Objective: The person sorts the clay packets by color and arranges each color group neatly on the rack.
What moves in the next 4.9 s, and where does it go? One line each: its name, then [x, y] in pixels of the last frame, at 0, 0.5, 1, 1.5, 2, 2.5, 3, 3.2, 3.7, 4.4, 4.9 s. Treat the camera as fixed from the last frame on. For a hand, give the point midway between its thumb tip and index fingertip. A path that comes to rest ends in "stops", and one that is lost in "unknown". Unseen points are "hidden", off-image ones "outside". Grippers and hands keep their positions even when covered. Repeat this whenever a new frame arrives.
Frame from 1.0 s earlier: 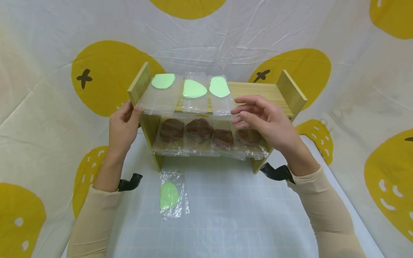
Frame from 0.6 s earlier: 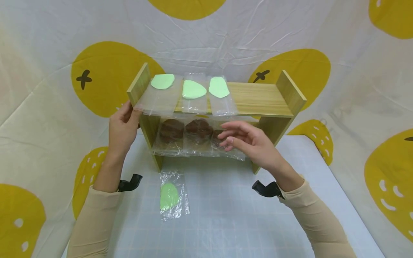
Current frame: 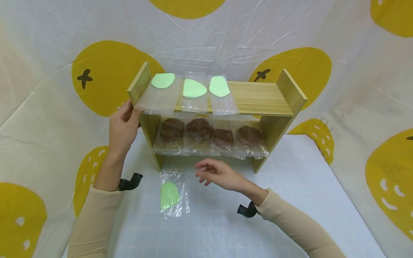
green clay packet in clear plastic: [173, 194] [173, 194] [173, 194] [173, 194] [173, 193] [175, 191] [178, 188] [179, 187] [182, 185] [198, 191] [210, 190]
right hand: [196, 173] [190, 176] [183, 173] [181, 172] [180, 176] [183, 172] [185, 174] [185, 180] [187, 179] [204, 184] [216, 182]

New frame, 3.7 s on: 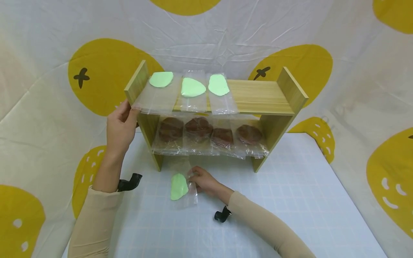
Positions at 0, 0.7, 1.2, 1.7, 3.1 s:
green clay packet in clear plastic: [181, 186] [197, 191] [209, 191] [235, 160] hidden
right hand: [186, 179] [204, 184] [216, 182] [249, 153] unknown

